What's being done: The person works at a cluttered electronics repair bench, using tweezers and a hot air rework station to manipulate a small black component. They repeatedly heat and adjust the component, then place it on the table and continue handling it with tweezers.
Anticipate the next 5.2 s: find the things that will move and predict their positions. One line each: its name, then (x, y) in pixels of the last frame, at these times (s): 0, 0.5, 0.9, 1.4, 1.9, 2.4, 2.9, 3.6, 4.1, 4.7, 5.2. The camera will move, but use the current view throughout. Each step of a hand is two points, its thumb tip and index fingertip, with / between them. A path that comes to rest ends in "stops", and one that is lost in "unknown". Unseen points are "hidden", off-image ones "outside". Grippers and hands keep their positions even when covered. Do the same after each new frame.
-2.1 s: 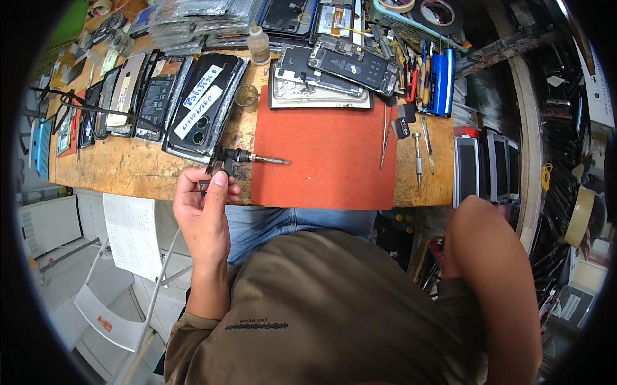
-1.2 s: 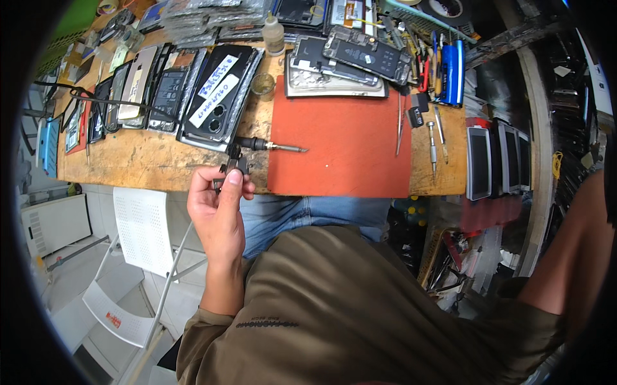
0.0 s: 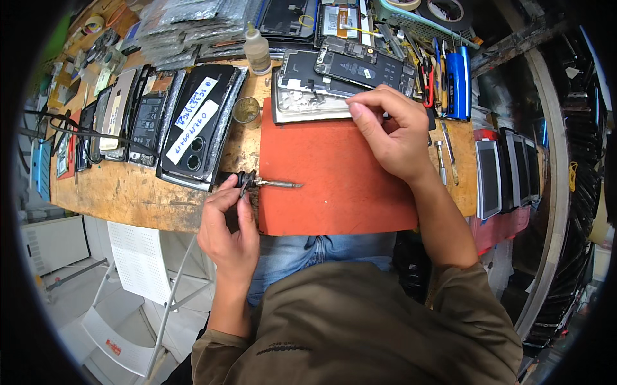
small black flex-cable component: (246, 183) (245, 189) (300, 190) (277, 189) (279, 199) (290, 202) (298, 206) (283, 190) (280, 185) (243, 181) (245, 172)
metal tweezers: (409, 138) (409, 138) (409, 138) (409, 138) (409, 138) (409, 138) (409, 138) (409, 138) (409, 138) (461, 165) (422, 180)
left hand: (242, 198)/(236, 196) (247, 197)/(238, 195) (300, 198)/(292, 194) (276, 200)/(268, 198) (276, 210)/(269, 206) (279, 217)/(278, 212) (282, 230)/(290, 216) (282, 203)/(272, 201) (280, 196)/(270, 196) (237, 195)/(231, 192) (240, 187)/(232, 183)
right hand: (352, 110)/(351, 106) (347, 124)/(349, 120) (311, 184)/(300, 171) (311, 153)/(305, 138) (347, 121)/(344, 116) (343, 129)/(342, 125) (338, 133)/(337, 128) (338, 134)/(338, 130) (398, 158)/(411, 156) (475, 182)/(478, 181) (427, 187)/(439, 182)

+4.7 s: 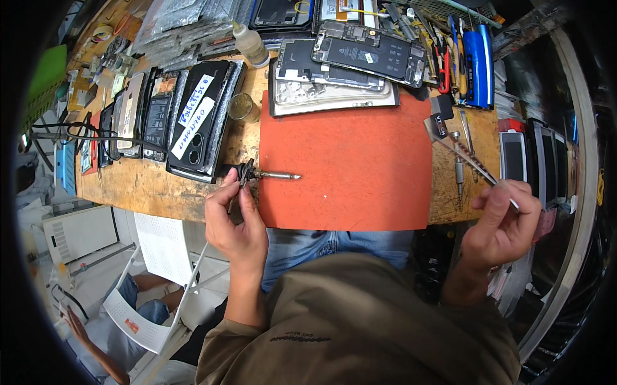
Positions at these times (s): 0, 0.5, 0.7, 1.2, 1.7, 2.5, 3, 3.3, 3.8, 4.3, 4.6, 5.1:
small black flex-cable component: (247, 173) (249, 165) (247, 169) (249, 173) (247, 174) (109, 199) (60, 182) (65, 133) (47, 183) (85, 141) (115, 111) (123, 148)
metal tweezers: (474, 164) (425, 182) (422, 185) (391, 184) (392, 165) (69, 146) (69, 155) (80, 142) hidden hidden hidden hidden
black power cord: (82, 131) (82, 131) (82, 131) (82, 131) (82, 131) (90, 140) (93, 157) (99, 129) (163, 64) (171, 59) (153, 119) (153, 119)
left hand: (241, 187)/(235, 185) (244, 180)/(236, 176) (243, 182)/(237, 178) (247, 189)/(239, 185) (243, 189)/(234, 187) (111, 207)/(113, 206) (66, 187)/(66, 187) (65, 147)/(64, 143) (51, 190)/(51, 188) (89, 153)/(87, 154) (117, 120)/(116, 121) (123, 149)/(124, 150)
right hand: (490, 184)/(494, 183) (434, 186)/(448, 181) (427, 185)/(441, 182) (404, 177)/(417, 175) (393, 154)/(397, 153) (82, 142)/(86, 131) (81, 146)/(86, 136) (96, 138)/(101, 124) (210, 24)/(219, 12) (192, 28)/(187, 17) (194, 39)/(189, 22) (252, 62)/(255, 43)

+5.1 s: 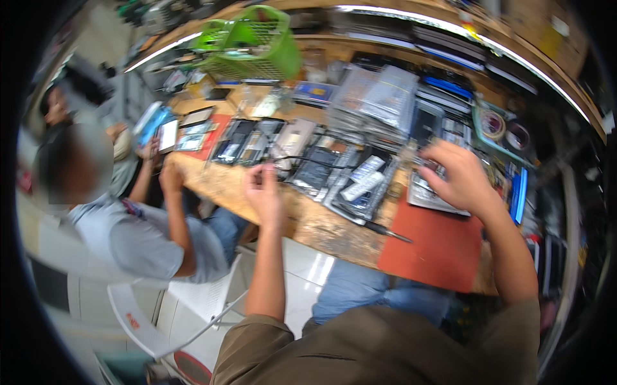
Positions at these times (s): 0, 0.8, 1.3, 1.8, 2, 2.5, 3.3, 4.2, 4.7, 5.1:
small black flex-cable component: (267, 164) (312, 221) (360, 230) (363, 226) (362, 225) (394, 239) (396, 243) (418, 258) (413, 255) (413, 255)
metal tweezers: hidden hidden (470, 215) hidden hidden hidden (486, 196) (481, 198) (476, 197) (474, 198)
left hand: (269, 164)/(266, 166) (311, 231)/(305, 231) (361, 239)/(355, 236) (361, 232)/(357, 229) (361, 233)/(356, 231) (391, 247)/(386, 244) (392, 251)/(388, 247) (402, 268)/(414, 260) (400, 265)/(409, 258) (401, 263)/(407, 255)
right hand: (425, 170)/(428, 160) (463, 188)/(464, 189) (464, 204)/(470, 206) (507, 178)/(505, 180) (503, 178)/(501, 181) (491, 183)/(492, 185) (482, 190)/(483, 190) (474, 192)/(478, 194) (473, 194)/(476, 194) (470, 198)/(472, 196)

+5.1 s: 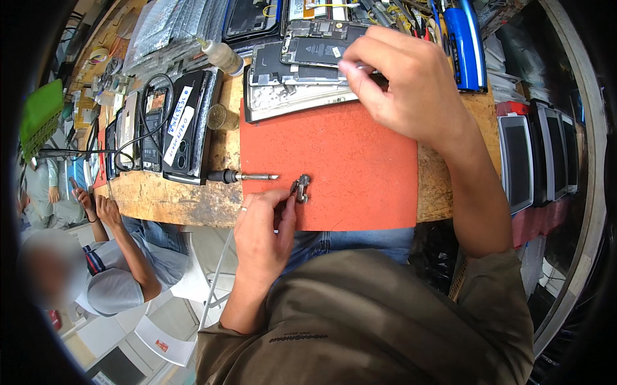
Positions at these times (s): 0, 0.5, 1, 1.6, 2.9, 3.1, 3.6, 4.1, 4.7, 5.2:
small black flex-cable component: (301, 188) (297, 190) (289, 186) (258, 177) (271, 175) stops
metal tweezers: (361, 67) (368, 123) (368, 122) hidden (317, 118) stops
left hand: (289, 205)/(285, 196) (285, 200)/(278, 192) (285, 197)/(278, 184) (258, 194)/(252, 189) (268, 188)/(260, 186) stops
right hand: (351, 71)/(355, 65) (329, 178)/(316, 176) (324, 176)/(311, 172) (310, 122)/(311, 117) (298, 141)/(300, 131) (297, 140)/(299, 133) stops

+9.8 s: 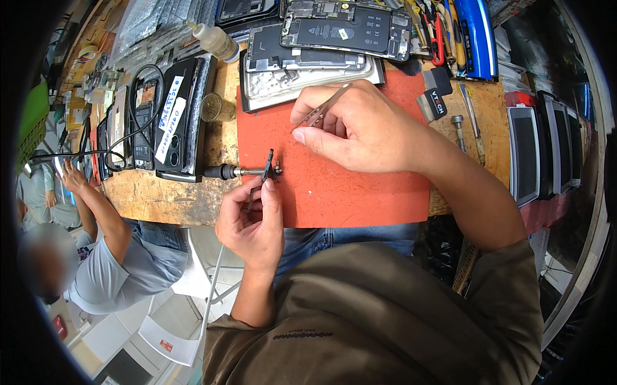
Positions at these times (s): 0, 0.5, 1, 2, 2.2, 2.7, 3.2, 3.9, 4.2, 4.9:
metal tweezers: (321, 110) (320, 110) (320, 111) (320, 112) (320, 112) (321, 111) (321, 111) (315, 136) (316, 135) (314, 142)
right hand: (302, 133)/(306, 126) (300, 134)/(306, 125) (307, 138)/(318, 134) (307, 138)/(314, 133) (300, 135)/(303, 125) (301, 136)/(304, 126) (302, 135)/(306, 126) (297, 168)/(297, 164) (293, 167)/(289, 161) (295, 172)/(286, 164)

